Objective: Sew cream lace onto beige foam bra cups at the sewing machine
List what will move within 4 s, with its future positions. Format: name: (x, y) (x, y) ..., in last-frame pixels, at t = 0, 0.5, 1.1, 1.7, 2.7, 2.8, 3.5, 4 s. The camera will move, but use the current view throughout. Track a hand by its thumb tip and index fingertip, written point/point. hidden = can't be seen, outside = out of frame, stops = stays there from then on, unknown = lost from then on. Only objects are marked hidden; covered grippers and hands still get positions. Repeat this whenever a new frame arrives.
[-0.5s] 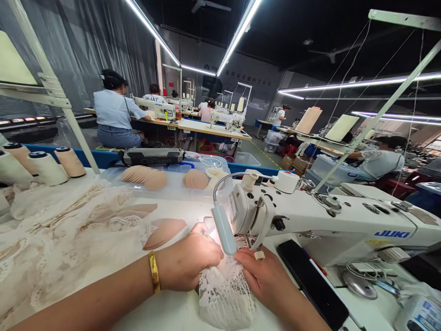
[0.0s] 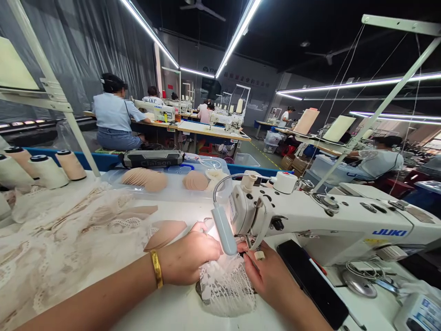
beige foam bra cup with cream lace: (226, 278) (220, 268) (222, 264) (222, 263) (223, 258) (222, 257) (222, 252) (219, 247)
right hand: (248, 254)/(237, 251) (237, 266)/(229, 270) (238, 263)/(230, 266) (237, 259)/(229, 261) (233, 266)/(228, 249) (234, 267)/(228, 250) (244, 257)/(239, 254) (244, 257)/(240, 258)

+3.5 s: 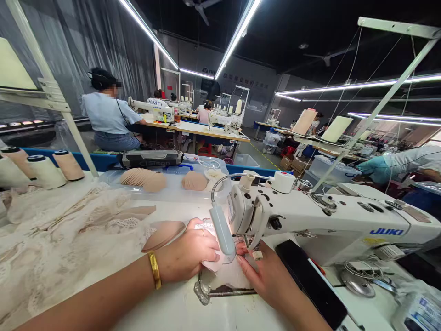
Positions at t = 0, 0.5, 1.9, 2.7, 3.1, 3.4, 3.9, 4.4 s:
beige foam bra cup with cream lace: (220, 252) (218, 247) (207, 229) stops
cream lace and mesh piece: hidden hidden hidden outside (148, 318) (135, 313) (149, 276) (147, 280)
left hand: (205, 255)/(211, 265) (208, 255)/(217, 263) (215, 274)/(212, 265) (127, 329)/(124, 290) (155, 303)/(135, 312) (143, 232)/(148, 223) (152, 216)/(151, 208) (155, 217)/(156, 206)
right hand: (242, 257)/(237, 254) (242, 257)/(238, 258) (235, 264)/(226, 259) (198, 313)/(191, 309) (179, 302)/(185, 308) (177, 298)/(185, 301) (176, 294)/(182, 302) (178, 294)/(184, 302)

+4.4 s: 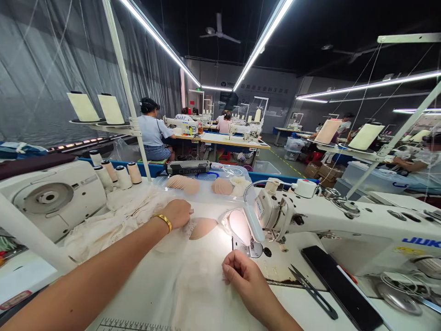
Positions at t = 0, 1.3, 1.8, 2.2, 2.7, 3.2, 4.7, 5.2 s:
cream lace and mesh piece: (196, 256) (220, 242) (226, 239) (228, 239) (228, 238) (228, 233) (226, 234) (227, 279)
left hand: (196, 212)/(195, 204) (218, 268)/(216, 270) (232, 257)/(230, 267) (232, 258)/(235, 265) (234, 257)/(239, 263) (242, 254)/(246, 260) (228, 242)/(237, 246) outside
right hand: (222, 266)/(226, 273) (244, 265)/(232, 266) (260, 264)/(250, 269) (261, 265)/(251, 269) (261, 264)/(251, 267) (261, 264)/(252, 264) unknown

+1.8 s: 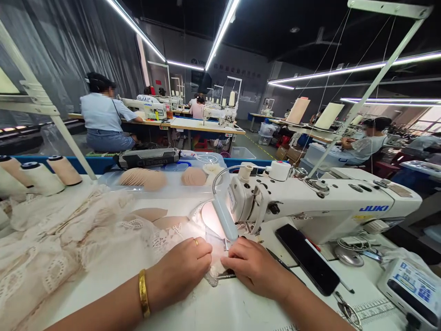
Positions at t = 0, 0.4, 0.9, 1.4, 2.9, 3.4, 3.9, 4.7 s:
cream lace and mesh piece: (196, 241) (198, 240) (198, 239) (198, 234) (195, 236) (193, 299) outside (199, 322)
beige foam bra cup: hidden hidden hidden hidden hidden hidden outside (215, 329)
left hand: (203, 260)/(201, 273) (204, 261)/(208, 269) (206, 260)/(212, 265) (215, 254)/(219, 260) (199, 244)/(210, 246) outside (191, 293)/(209, 295) (199, 300)/(208, 284)

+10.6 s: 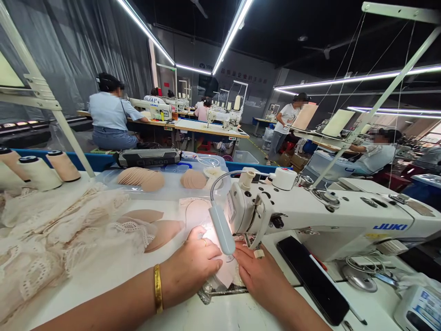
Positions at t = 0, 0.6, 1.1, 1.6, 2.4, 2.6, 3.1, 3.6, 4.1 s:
beige foam bra cup with cream lace: (196, 211) (196, 211) (196, 211) (196, 211) (194, 210) (175, 229) hidden hidden hidden
cream lace and mesh piece: (217, 250) (217, 249) (216, 248) (210, 240) (204, 230) (206, 231) (204, 229) (198, 234) (200, 234)
beige foam bra cup: (225, 265) (227, 262) (226, 261) (220, 254) (214, 232) (213, 231) (211, 228) (212, 248) (216, 262)
left hand: (212, 260)/(211, 270) (214, 259)/(210, 270) (212, 259)/(212, 268) (212, 274)/(212, 279) (185, 228)/(188, 238) (203, 255)/(197, 260) (194, 261)/(199, 259) (211, 286)/(219, 271) (219, 260)/(220, 266)
right hand: (242, 260)/(225, 248) (246, 249)/(240, 249) (246, 254)/(237, 251) (242, 272)/(231, 276) (240, 264)/(230, 267) stops

